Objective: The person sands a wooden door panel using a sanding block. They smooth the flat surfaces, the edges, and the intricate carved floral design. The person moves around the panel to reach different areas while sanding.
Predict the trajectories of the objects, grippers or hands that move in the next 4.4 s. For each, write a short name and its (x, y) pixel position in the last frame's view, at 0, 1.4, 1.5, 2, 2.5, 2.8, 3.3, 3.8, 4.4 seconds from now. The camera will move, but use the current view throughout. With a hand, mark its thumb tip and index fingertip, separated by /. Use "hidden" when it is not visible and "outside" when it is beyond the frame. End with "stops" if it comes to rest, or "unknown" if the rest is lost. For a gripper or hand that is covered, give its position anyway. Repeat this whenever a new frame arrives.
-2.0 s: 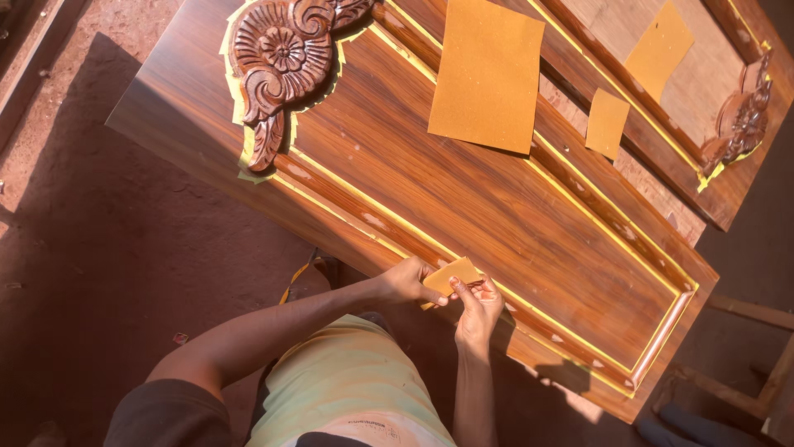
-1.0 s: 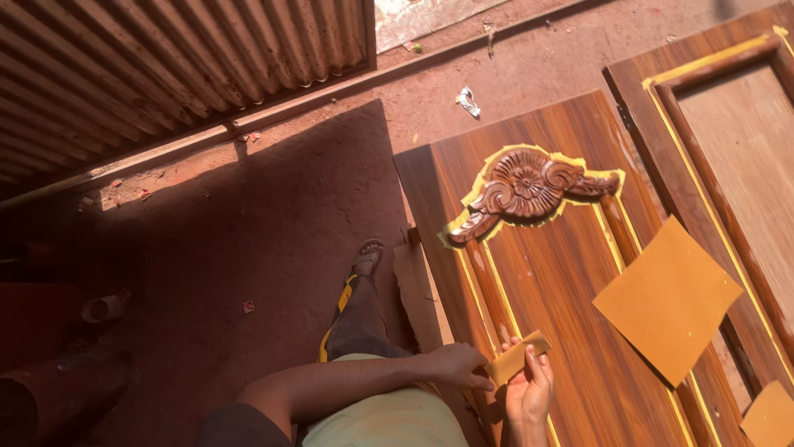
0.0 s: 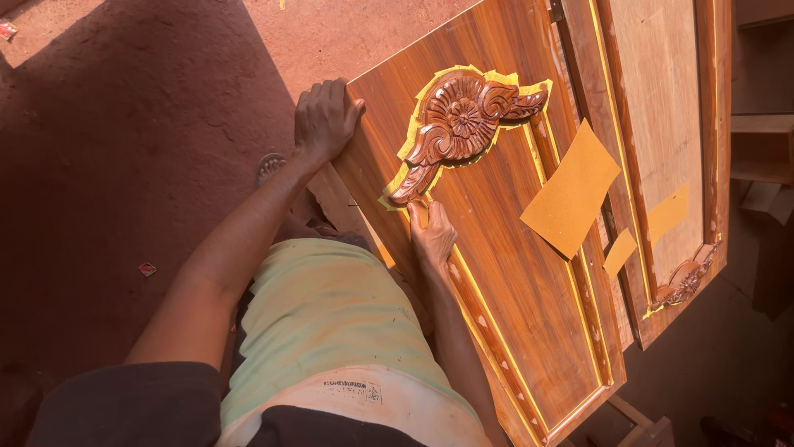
small folded orange sandpaper: (421, 211) (435, 194) (443, 218) (427, 189) (440, 203) (442, 208) (426, 192) (437, 229) (426, 207)
left hand: (362, 105)/(344, 89) (349, 92)/(332, 78) (346, 85)/(330, 70) (352, 88)/(335, 74) (348, 77)/(331, 64) (351, 79)/(335, 66) (347, 83)/(332, 68) (347, 87)/(331, 72) (342, 84)/(326, 69)
right hand: (412, 208)/(429, 215) (425, 205)/(438, 205) (429, 212)/(440, 212) (418, 198)/(429, 203) (424, 196)/(434, 197) (427, 202)/(437, 203) (420, 194)/(435, 195) (425, 219)/(436, 221) (418, 207)/(427, 204)

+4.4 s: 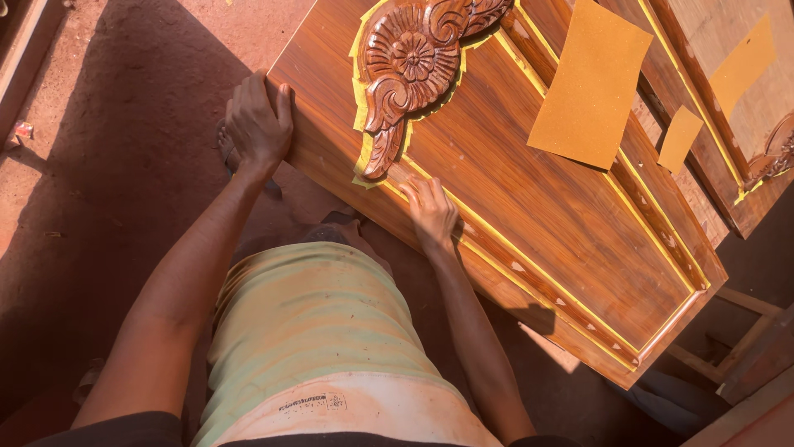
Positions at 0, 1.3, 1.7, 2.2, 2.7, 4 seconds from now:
small folded orange sandpaper: (414, 186) (387, 205) (470, 227) (497, 255) (470, 234) (449, 201)
left hand: (285, 85)/(266, 75) (283, 85)/(262, 74) (274, 78)/(255, 64) (286, 67)/(271, 55) (279, 67)/(261, 54) (265, 68)/(252, 60)
right hand: (406, 188)/(415, 183) (381, 205)/(374, 189) (462, 219)/(460, 206) (478, 246)/(485, 229) (457, 235)/(458, 205) (439, 203)/(444, 203)

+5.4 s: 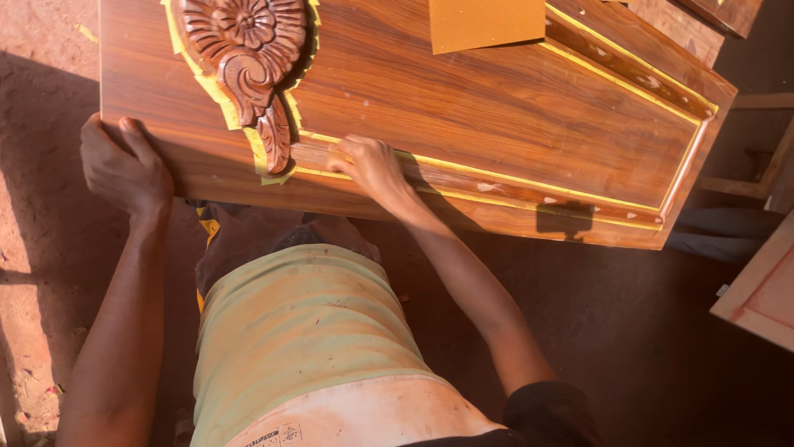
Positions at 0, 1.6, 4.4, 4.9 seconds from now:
small folded orange sandpaper: (341, 155) (483, 202) (490, 223) (452, 220)
left hand: (126, 127)/(107, 120) (97, 132)/(96, 135) (162, 167)/(118, 169) unknown
right hand: (338, 166)/(343, 154) (454, 201)/(464, 181) (474, 227)/(485, 213) (434, 223)/(445, 217)

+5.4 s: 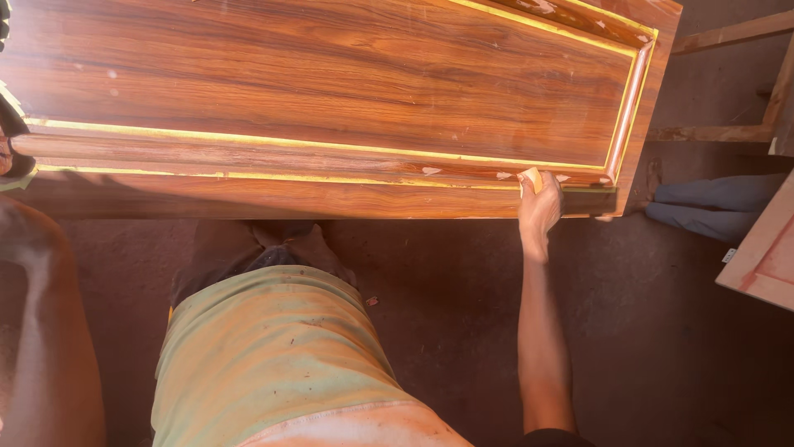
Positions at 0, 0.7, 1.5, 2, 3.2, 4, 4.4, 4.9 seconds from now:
small folded orange sandpaper: (531, 181) (348, 150) (350, 166) (289, 171) (409, 166) (419, 181) (372, 170) (406, 166)
left hand: (51, 179)/(27, 165) (379, 173)/(406, 145) (389, 195)/(410, 163) (347, 190)/(363, 165) (220, 149)/(196, 145) (230, 155)/(200, 142) (205, 175)/(174, 162) (179, 184)/(150, 168)
right hand: (511, 175)/(518, 170) (456, 254)/(451, 243) (455, 273)/(453, 267) (479, 252)/(474, 242) (392, 175)/(402, 161) (400, 186)/(415, 168) (374, 177)/(370, 136) (411, 169)/(407, 130)

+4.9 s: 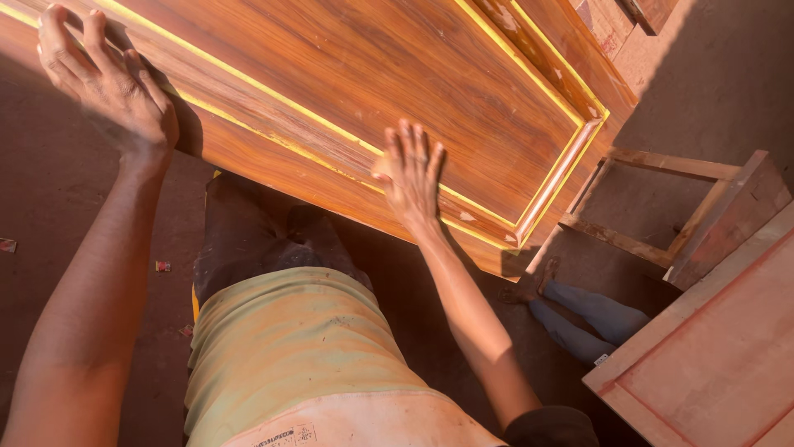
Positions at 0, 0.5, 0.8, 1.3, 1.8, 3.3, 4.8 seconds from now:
small folded orange sandpaper: (387, 169) (388, 159) (331, 138) (434, 172) (422, 178) (358, 135) (491, 220)
left hand: (129, 62)/(101, 25) (120, 59)/(91, 17) (130, 61)/(104, 20) (150, 52)/(123, 13) (152, 52)/(122, 9) (158, 45)/outside (308, 64)/(272, 20)
right hand: (390, 175)/(405, 134) (372, 166)/(408, 120) (315, 154)/(350, 101) (420, 176)/(446, 139) (398, 181)/(425, 139) (352, 147)/(382, 101) (486, 217)/(486, 199)

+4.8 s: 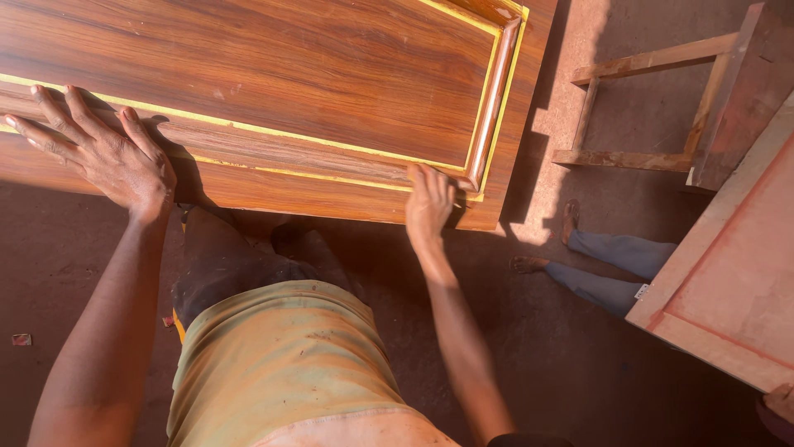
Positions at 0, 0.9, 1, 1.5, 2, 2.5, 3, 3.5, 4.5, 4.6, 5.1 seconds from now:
small folded orange sandpaper: (424, 181) (458, 194) (398, 174) (473, 174) (451, 173) (444, 185) hidden hidden (424, 156) (432, 157) (423, 153)
left hand: (122, 118)/(65, 95) (152, 105)/(104, 77) (156, 102)/(106, 76) (129, 108)/(85, 100) (129, 111)/(74, 93) (387, 174)/(380, 146) (410, 165)/(400, 151) (460, 173)/(453, 153) (443, 177)/(460, 168) (438, 186)/(455, 175) (436, 185)/(456, 169)
right hand: (419, 181)/(409, 162) (450, 198)/(452, 179) (418, 192)/(420, 169) (463, 177)/(470, 161) (450, 180)/(454, 162) (458, 179)/(460, 166) (499, 195)/(501, 193) (501, 185)/(500, 188) (492, 189)/(493, 192) stops

